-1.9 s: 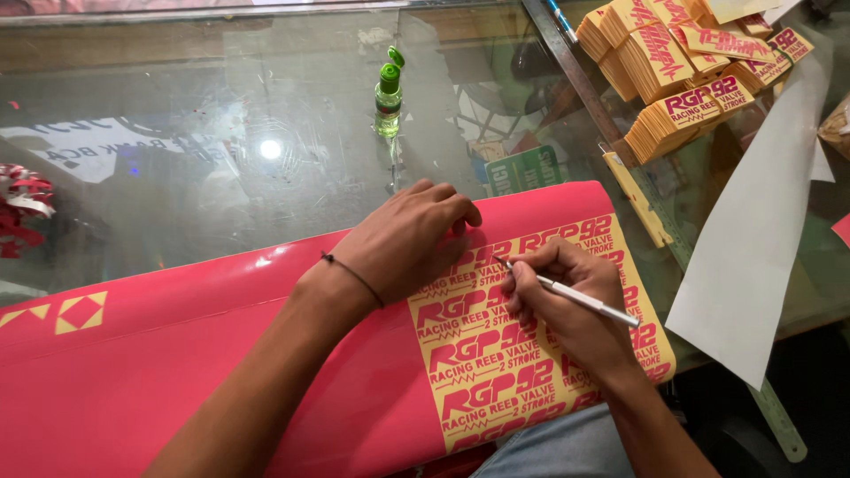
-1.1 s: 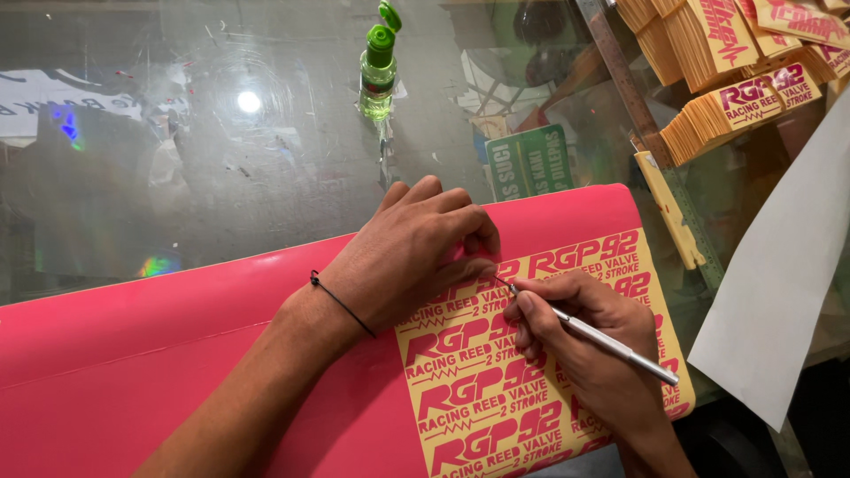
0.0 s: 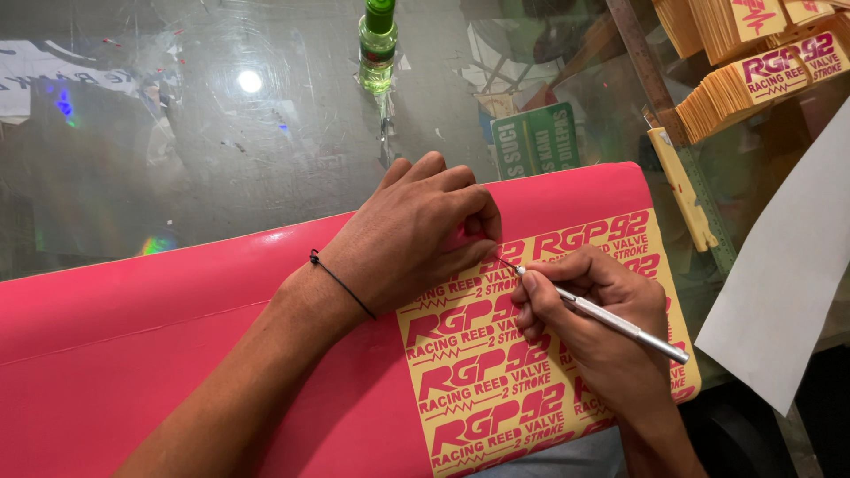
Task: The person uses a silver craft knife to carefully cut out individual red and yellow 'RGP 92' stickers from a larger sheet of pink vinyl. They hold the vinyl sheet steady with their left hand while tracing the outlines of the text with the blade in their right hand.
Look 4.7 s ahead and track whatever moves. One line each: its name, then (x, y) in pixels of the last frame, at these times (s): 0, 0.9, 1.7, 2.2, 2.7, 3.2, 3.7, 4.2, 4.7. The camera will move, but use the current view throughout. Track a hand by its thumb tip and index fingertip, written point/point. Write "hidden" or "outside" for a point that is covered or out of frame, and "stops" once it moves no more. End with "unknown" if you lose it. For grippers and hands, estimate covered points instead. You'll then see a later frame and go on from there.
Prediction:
silver craft knife: (600, 313) (597, 312) (579, 320) (581, 308) (582, 311) (549, 345) (525, 318) (542, 329) (552, 369)
pink vinyl sheet with RGP 92 stickers: (339, 345) (331, 349) (331, 349) (330, 350) (331, 354) (329, 358) (331, 361) (325, 364) (326, 367)
left hand: (492, 241)/(485, 241) (492, 231)/(484, 233) (481, 233)/(473, 233) (473, 260)/(461, 248) (474, 264)/(465, 261) (437, 239)/(430, 249) (412, 265)/(413, 257) (416, 274)/(397, 291) (424, 297)/(410, 306)
right hand: (526, 278)/(527, 278) (525, 273)/(527, 275) (509, 296)/(507, 277) (512, 283)/(508, 273) (514, 284)/(511, 268) (468, 313)/(466, 295) (456, 296)/(450, 285) (466, 299)/(466, 295) (475, 342)/(474, 338)

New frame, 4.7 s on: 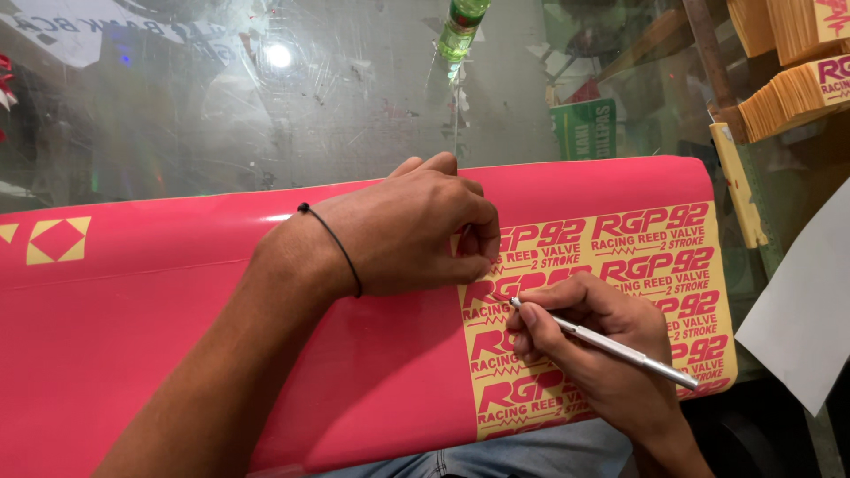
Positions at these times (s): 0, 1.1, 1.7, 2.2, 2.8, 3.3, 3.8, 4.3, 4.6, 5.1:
silver craft knife: (603, 343) (601, 332) (722, 328) (654, 341) (660, 339) (677, 350) (674, 337) (695, 337) (703, 289) (673, 359)
pink vinyl sheet with RGP 92 stickers: (385, 319) (386, 319) (396, 310) (400, 307) (403, 306) (408, 310) (400, 311) (404, 309) (405, 303) (391, 299)
left hand: (484, 262)/(469, 270) (485, 287)/(482, 272) (540, 269)/(524, 271) (548, 279)/(533, 267) (555, 285)/(537, 278) (576, 250)/(558, 248) (571, 276)/(561, 254) (579, 246)/(556, 247) (569, 307)/(556, 255) (564, 292)/(551, 254)
right hand: (526, 312)/(525, 308) (525, 312)/(522, 306) (637, 297)/(641, 302) (580, 311)/(574, 307) (589, 312)/(581, 297) (603, 307)/(596, 301) (601, 306)/(595, 302) (629, 287)/(619, 287) (641, 240)/(630, 245) (598, 323)/(596, 321)

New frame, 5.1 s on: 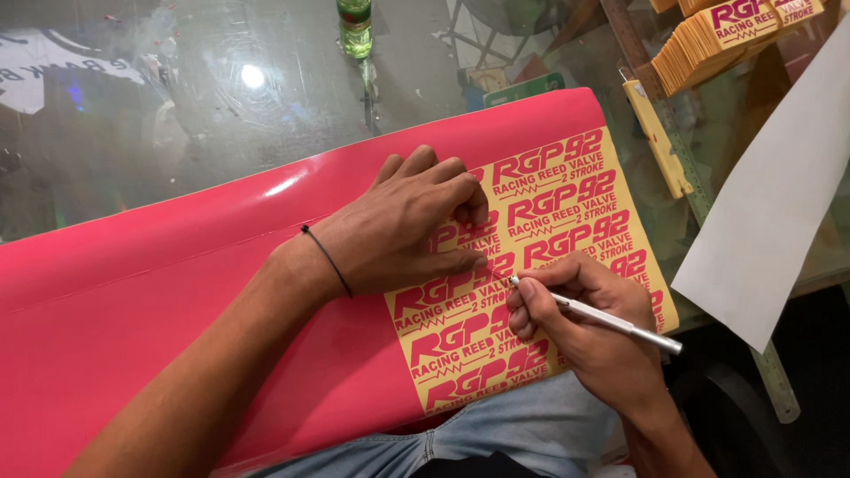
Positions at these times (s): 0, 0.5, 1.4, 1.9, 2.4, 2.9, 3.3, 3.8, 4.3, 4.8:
silver craft knife: (595, 313) (596, 317) (570, 311) (579, 311) (566, 255) (561, 238) (498, 287) (502, 275) (546, 271) (532, 304)
pink vinyl sheet with RGP 92 stickers: (319, 292) (321, 294) (316, 294) (313, 296) (299, 258) (304, 257) (305, 253) (303, 253) (303, 247) (294, 252)
left hand: (486, 264)/(471, 230) (489, 266)/(481, 232) (467, 285)/(458, 257) (463, 254)/(441, 256) (440, 193)/(432, 191) (387, 231)/(383, 226) (395, 234)/(387, 222) (408, 253)/(389, 219) (406, 232)/(402, 229) (414, 274)/(409, 267)
right hand: (523, 289)/(523, 288) (526, 292)/(524, 281) (503, 298)/(496, 286) (515, 281)/(514, 275) (502, 229)/(500, 223) (499, 209)/(498, 204) (428, 261)/(430, 258) (431, 260)/(432, 261) (474, 238)/(477, 252) (454, 298)/(462, 303)

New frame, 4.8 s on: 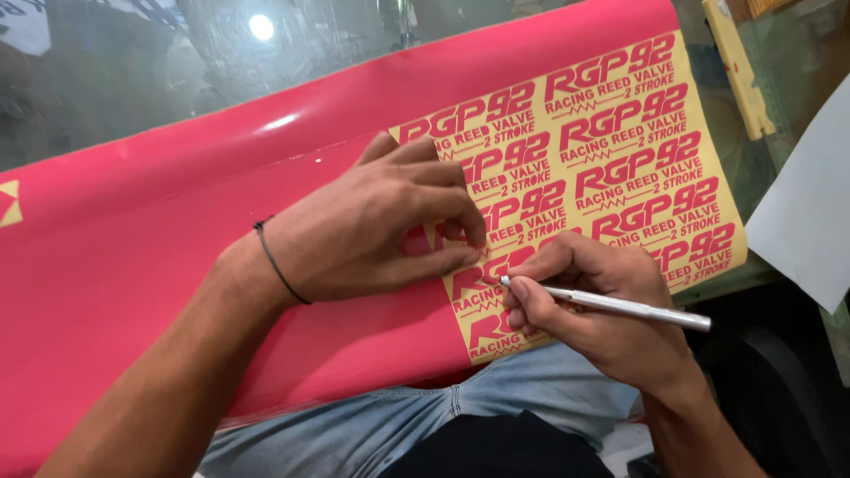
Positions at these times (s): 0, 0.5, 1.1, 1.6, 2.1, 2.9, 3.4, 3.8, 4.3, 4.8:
silver craft knife: (603, 301) (604, 292) (661, 289) (642, 285) (694, 288) (676, 287) (706, 316) (702, 306) (706, 302) (679, 319)
pink vinyl sheet with RGP 92 stickers: (348, 228) (349, 229) (354, 237) (356, 238) (364, 233) (362, 231) (361, 229) (364, 227) (377, 223) (373, 227)
left hand: (480, 262)/(472, 252) (483, 282)/(481, 269) (504, 230)/(494, 219) (534, 263)/(509, 231) (531, 251)/(514, 240) (561, 250)/(538, 215) (555, 231)/(538, 220) (579, 291)/(560, 239) (590, 282)/(569, 263) (589, 263)/(569, 264)
right hand: (512, 287)/(521, 293) (523, 283)/(522, 285) (572, 272)/(567, 271) (556, 277)/(551, 271) (595, 263)/(596, 271) (589, 268)/(582, 262) (606, 303)/(598, 298) (603, 296)/(602, 301) (615, 295)/(602, 286) (580, 311)/(579, 308)

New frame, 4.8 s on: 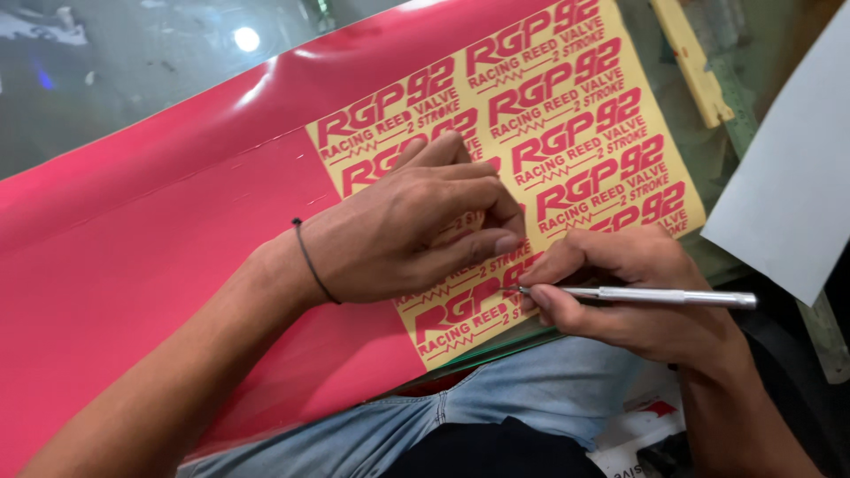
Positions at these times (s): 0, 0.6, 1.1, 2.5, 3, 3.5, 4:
silver craft knife: (635, 295) (624, 290) (631, 290) (643, 283) (567, 303) (560, 301) (573, 303)
pink vinyl sheet with RGP 92 stickers: (290, 239) (286, 245) (289, 238) (287, 241) (264, 251) (274, 243) (268, 248)
left hand: (516, 250)/(507, 251) (494, 297)/(480, 251) (493, 290)/(472, 282) (490, 270)/(467, 265) (459, 251)/(456, 249) (438, 322)/(416, 274) (428, 317)/(420, 293)
right hand: (536, 296)/(535, 293) (525, 298)/(524, 296) (534, 294)/(528, 284) (543, 274)/(537, 265) (470, 313)/(481, 319) (469, 319)/(465, 313) (480, 313)/(475, 302)

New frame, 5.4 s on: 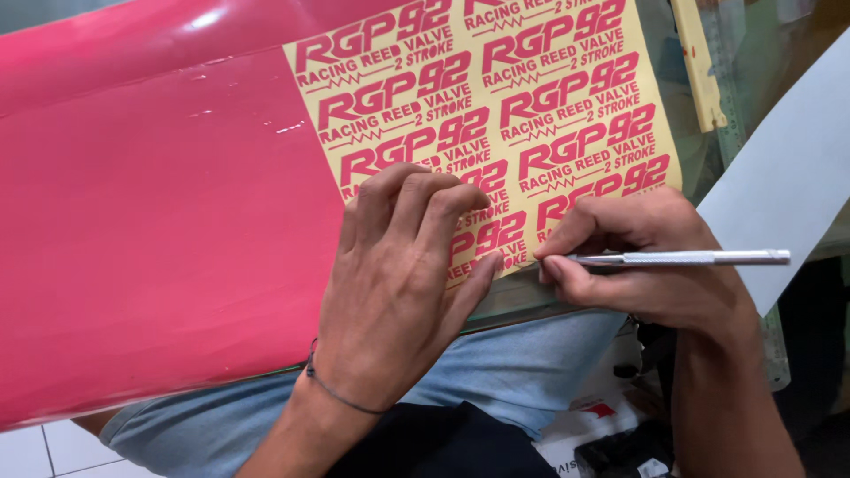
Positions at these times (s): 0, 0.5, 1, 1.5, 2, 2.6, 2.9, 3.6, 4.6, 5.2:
silver craft knife: (661, 258) (651, 245) (652, 245) (648, 245) (647, 241) (646, 243) (651, 245) (649, 254) stops

